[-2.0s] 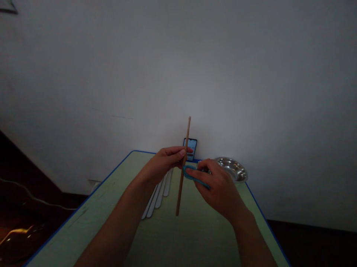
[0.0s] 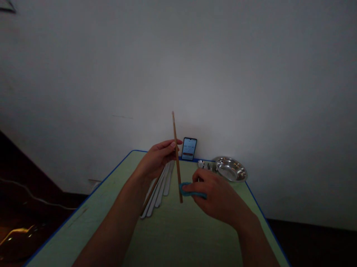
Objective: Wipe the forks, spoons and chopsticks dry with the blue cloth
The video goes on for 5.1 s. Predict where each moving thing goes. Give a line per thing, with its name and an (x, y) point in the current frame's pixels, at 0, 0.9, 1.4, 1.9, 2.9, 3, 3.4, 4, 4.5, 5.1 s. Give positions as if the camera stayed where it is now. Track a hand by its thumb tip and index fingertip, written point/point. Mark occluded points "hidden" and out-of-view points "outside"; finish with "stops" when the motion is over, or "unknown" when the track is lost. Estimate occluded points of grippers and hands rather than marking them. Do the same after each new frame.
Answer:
blue cloth: (190, 192) (190, 199) (195, 174) (201, 166) (200, 168) (200, 168) (197, 171) (194, 180) (195, 183) (194, 187)
wooden chopstick: (177, 157) (177, 154) (183, 170) (185, 173) (187, 173) (187, 173) (186, 172) (183, 168) (181, 165) (176, 160)
left hand: (178, 144)/(181, 143) (178, 144)/(181, 143) (187, 153)/(191, 154) (190, 159)/(195, 158) (190, 160)/(197, 156) (190, 160)/(197, 155) (188, 156)/(194, 155) (184, 152)/(187, 153) (180, 149)/(183, 149) (174, 145)/(177, 146)
right hand: (196, 194)/(183, 191) (195, 199)/(182, 198) (198, 177)/(189, 167) (201, 168)/(196, 156) (199, 170)/(193, 159) (198, 171)/(192, 160) (197, 173)/(190, 163) (194, 181)/(186, 172) (195, 185)/(186, 177) (196, 188)/(184, 182)

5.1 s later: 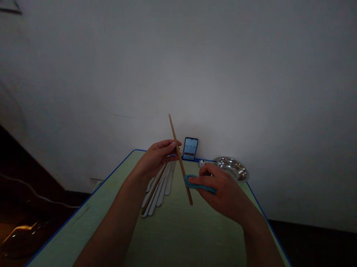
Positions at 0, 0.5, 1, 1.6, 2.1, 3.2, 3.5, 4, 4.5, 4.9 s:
blue cloth: (197, 185) (198, 188) (198, 193) (205, 176) (205, 168) (198, 175) (193, 177) (192, 186) stops
wooden chopstick: (180, 159) (178, 156) (175, 153) (184, 167) (193, 178) (197, 173) (196, 175) (201, 191) (201, 190) (201, 187)
left hand: (178, 144)/(180, 145) (175, 142)/(178, 142) (172, 141)/(175, 140) (183, 147)/(187, 148) (195, 156)/(196, 159) (197, 163)/(197, 162) (197, 164)/(194, 163) (196, 165)/(190, 163) (195, 158)/(198, 157) (194, 157)/(197, 158)
right hand: (200, 187)/(188, 181) (200, 189)/(188, 184) (199, 193)/(188, 191) (208, 169)/(203, 162) (216, 160)/(214, 157) (207, 161)/(203, 162) (200, 164)/(193, 162) (198, 164)/(190, 169) (197, 165)/(189, 166) (198, 164)/(191, 157)

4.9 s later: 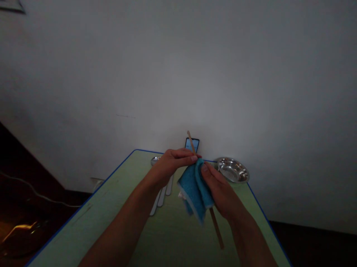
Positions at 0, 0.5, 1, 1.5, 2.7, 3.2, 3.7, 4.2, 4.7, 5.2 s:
blue cloth: (196, 190) (195, 191) (194, 190) (194, 192) (194, 194) (195, 195) stops
wooden chopstick: (205, 190) (203, 185) (202, 181) (199, 175) (195, 170) (190, 165) (188, 162) (185, 160) (183, 159) (182, 158)
left hand: (198, 159)/(200, 161) (196, 157)/(198, 156) (194, 154)/(196, 156) (191, 149)/(194, 153) (190, 150)/(191, 153) (185, 146)/(186, 149) (181, 144)/(183, 147) (178, 142)/(180, 146) (177, 141)/(177, 146) (176, 139)/(173, 148)
right hand: (202, 166)/(194, 159) (201, 168)/(193, 161) (198, 169)/(191, 164) (197, 170)/(190, 165) (197, 170)/(190, 169) (197, 172)/(190, 174) (195, 173)/(190, 176) (195, 174)/(191, 179) stops

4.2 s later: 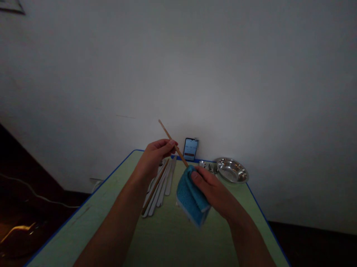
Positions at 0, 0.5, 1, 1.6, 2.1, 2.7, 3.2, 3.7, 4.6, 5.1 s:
blue cloth: (192, 196) (192, 196) (193, 197) (193, 196) (194, 196) (194, 197) (200, 197) (225, 183) (265, 177) (271, 178)
wooden chopstick: (183, 159) (181, 158) (179, 157) (179, 155) (177, 155) (171, 152) (166, 148) (168, 153) (214, 188) (219, 187)
left hand: (176, 142)/(178, 146) (175, 140)/(175, 145) (174, 139)/(171, 147) (172, 139)/(171, 144) (168, 138)/(170, 140) (162, 135)/(163, 137) (155, 134)/(156, 135) (162, 137)/(163, 137) (213, 166)/(212, 169) (219, 167)/(218, 167)
right hand: (193, 173)/(188, 178) (192, 173)/(188, 179) (192, 174)/(188, 180) (192, 174)/(188, 177) (192, 175)/(189, 180) (191, 176)/(188, 181) (197, 175)/(195, 183) (226, 162)/(217, 163) (269, 159)/(257, 155) (277, 160)/(264, 156)

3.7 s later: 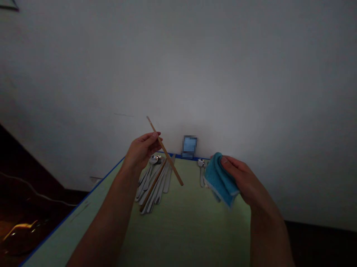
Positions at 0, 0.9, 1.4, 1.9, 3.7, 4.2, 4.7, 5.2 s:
blue cloth: (221, 179) (260, 174) (266, 174) (268, 174) (269, 173) (267, 173) (261, 173) (252, 174)
wooden chopstick: (165, 151) (211, 185) (217, 185) (218, 187) hidden hidden (235, 199) (235, 199)
left hand: (158, 135)/(160, 135) (210, 164)/(209, 167) (217, 165)/(215, 165) (219, 167)/(216, 166) unknown
right hand: (221, 159)/(213, 161) (264, 155)/(253, 152) (271, 156)/(259, 153) (274, 156)/(261, 153) (274, 154)/(262, 151) (272, 154)/(261, 151) (265, 154)/(254, 152) (256, 154)/(245, 154)

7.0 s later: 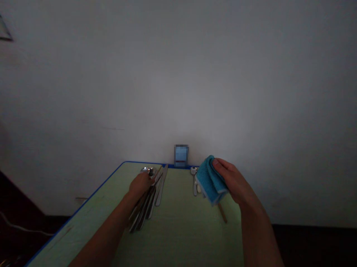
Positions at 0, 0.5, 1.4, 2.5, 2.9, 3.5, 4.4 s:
blue cloth: (211, 179) (209, 176) (197, 164) (188, 165) (189, 166) (189, 165) (192, 164)
wooden chopstick: (146, 197) (152, 185) (180, 179) (184, 179) (188, 180) (189, 181) (191, 180)
left hand: (152, 179)/(151, 184) (160, 171)/(158, 177) (187, 166)/(186, 170) (188, 173)/(189, 181) (188, 178)/(188, 186) (188, 181)/(192, 189) (192, 185)/(192, 191)
right hand: (213, 160)/(206, 162) (212, 159)/(206, 160) (204, 156)/(202, 154) (192, 162)/(189, 161) (192, 162)/(191, 164) (193, 162)/(191, 164) (197, 158)/(193, 159)

